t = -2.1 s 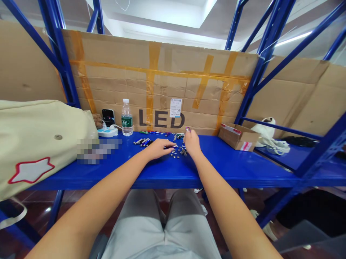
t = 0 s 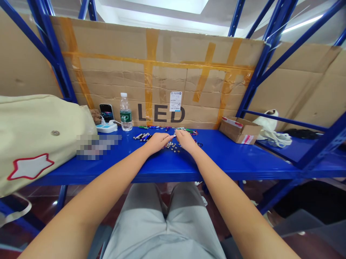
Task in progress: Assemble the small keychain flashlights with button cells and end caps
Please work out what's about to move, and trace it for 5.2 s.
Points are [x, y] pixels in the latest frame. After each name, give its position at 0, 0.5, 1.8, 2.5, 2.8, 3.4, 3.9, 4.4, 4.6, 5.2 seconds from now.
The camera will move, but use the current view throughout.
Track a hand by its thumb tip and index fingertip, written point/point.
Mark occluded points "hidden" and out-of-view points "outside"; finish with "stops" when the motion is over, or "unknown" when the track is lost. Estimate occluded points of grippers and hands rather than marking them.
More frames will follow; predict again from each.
purple flashlight body: [171, 137] hidden [161, 143] [154, 140] hidden hidden hidden hidden hidden hidden
silver flashlight body: hidden hidden hidden hidden hidden [179, 130] [172, 128] [170, 131] stops
left hand: [173, 136]/[171, 142] [172, 136]/[170, 139] [164, 147]/[166, 145] [156, 141]/[156, 139] [155, 141]/[155, 138] [179, 133]/[176, 132] [168, 127]/[168, 126] [173, 132]/[174, 131] stops
right hand: [176, 129]/[178, 137] [175, 130]/[175, 137] [178, 136]/[182, 142] [183, 144]/[186, 147] [181, 145]/[186, 147] [185, 130]/[185, 133] [177, 130]/[178, 127] [174, 133]/[174, 133] [175, 133]/[175, 134] [176, 134]/[178, 136]

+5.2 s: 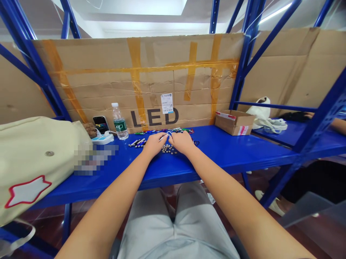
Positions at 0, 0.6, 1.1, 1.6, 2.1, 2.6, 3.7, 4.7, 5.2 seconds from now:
silver end cap with keychain clip: [169, 134] [192, 132] hidden hidden hidden hidden hidden hidden hidden
purple flashlight body: hidden hidden hidden hidden hidden hidden hidden [168, 126] [168, 134]
purple end cap with keychain clip: hidden hidden hidden hidden hidden hidden hidden [173, 125] [172, 132]
left hand: [167, 136]/[169, 135] [167, 137]/[167, 133] [171, 141]/[171, 138] [172, 138]/[171, 144] [171, 137]/[169, 139] [169, 139]/[164, 146] [146, 142]/[146, 142] [165, 129]/[167, 127] [170, 137]/[171, 133]
right hand: [170, 137]/[173, 138] [193, 132]/[194, 136] [174, 130]/[172, 138] [171, 130]/[170, 137] [171, 129]/[169, 137] [167, 134]/[170, 137] [183, 144]/[185, 147] [178, 133]/[180, 127] [173, 134]/[171, 131]

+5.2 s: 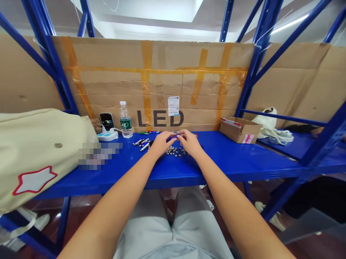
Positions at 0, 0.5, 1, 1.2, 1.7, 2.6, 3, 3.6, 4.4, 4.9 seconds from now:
purple end cap with keychain clip: [177, 135] [177, 136] [179, 139] [178, 138] [179, 137] [177, 137] [179, 136] [183, 133] [198, 142] hidden
right hand: [178, 137]/[176, 134] [181, 136]/[178, 134] [179, 136]/[176, 136] [178, 137]/[176, 135] [180, 140]/[178, 135] [177, 140]/[175, 139] [181, 140]/[178, 139] [184, 135]/[181, 129] [200, 142]/[199, 144] [186, 131]/[182, 143]

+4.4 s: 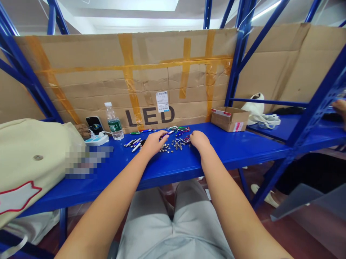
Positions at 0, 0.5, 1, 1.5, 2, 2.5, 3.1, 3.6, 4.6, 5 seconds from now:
purple flashlight body: [166, 134] [167, 136] [167, 137] [167, 139] [165, 135] [161, 138] [156, 141] [143, 139] hidden hidden
left hand: [168, 136]/[169, 133] [170, 138]/[172, 135] [167, 133]/[167, 142] [171, 135]/[164, 144] [170, 135]/[170, 138] [167, 141]/[165, 146] [160, 143]/[162, 142] [146, 141]/[147, 139] [140, 135]/[140, 133] [148, 130]/[148, 129]
right hand: [192, 136]/[191, 138] [175, 127]/[174, 139] [172, 129]/[172, 136] [169, 128]/[170, 135] [170, 127]/[168, 136] [165, 137]/[168, 140] [170, 138]/[173, 142] [178, 147]/[180, 149] [169, 150]/[170, 150] [169, 139]/[167, 134]

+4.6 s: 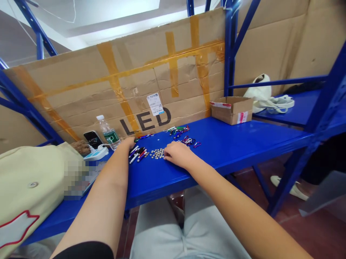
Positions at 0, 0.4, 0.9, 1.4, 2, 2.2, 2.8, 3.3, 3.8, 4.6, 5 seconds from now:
green flashlight body: hidden [141, 136] [140, 143] [140, 143] [149, 142] [147, 143] [146, 150] [148, 150] [149, 147] [144, 151] [145, 159]
green end cap with keychain clip: hidden hidden hidden [155, 139] [157, 139] [157, 138] [172, 123] [181, 131] hidden hidden hidden
left hand: [137, 143]/[138, 141] [143, 137]/[144, 135] [151, 141]/[155, 139] [150, 139]/[153, 140] [155, 140]/[156, 142] [156, 142]/[158, 145] [158, 147]/[162, 148] [158, 147]/[159, 145] [158, 147]/[160, 143] [154, 148]/[158, 149] [154, 162]/[157, 160]
right hand: [165, 157]/[166, 156] [163, 145]/[160, 140] [156, 139]/[154, 139] [154, 142]/[158, 144] [159, 142]/[162, 141] [159, 138]/[162, 139] [170, 126]/[172, 130] [177, 131]/[181, 136] [160, 137]/[162, 150] [156, 145]/[159, 148] [159, 144]/[164, 148]

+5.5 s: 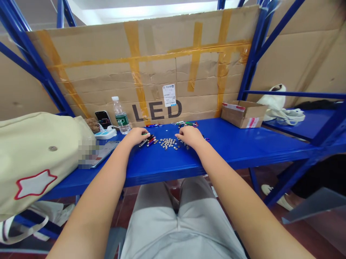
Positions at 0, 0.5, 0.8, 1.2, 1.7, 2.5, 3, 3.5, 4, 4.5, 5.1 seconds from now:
green flashlight body: [145, 133] hidden hidden hidden hidden hidden [133, 145] hidden hidden hidden hidden
left hand: [150, 135]/[149, 136] [147, 132]/[145, 134] [154, 127]/[155, 126] [160, 124]/[158, 124] [165, 129]/[168, 126] [166, 131]/[168, 128] [168, 130]/[170, 127] [165, 129]/[168, 124] [164, 126]/[168, 122] [167, 132]/[171, 128] [166, 130]/[169, 126]
right hand: [177, 134]/[181, 137] [178, 130]/[181, 132] [179, 125]/[179, 127] [183, 121]/[182, 123] [169, 131]/[167, 129] [170, 132]/[174, 138] [173, 128]/[172, 135] [171, 123]/[170, 131] [169, 128]/[170, 131] [171, 123]/[171, 127] [170, 128]/[169, 131]

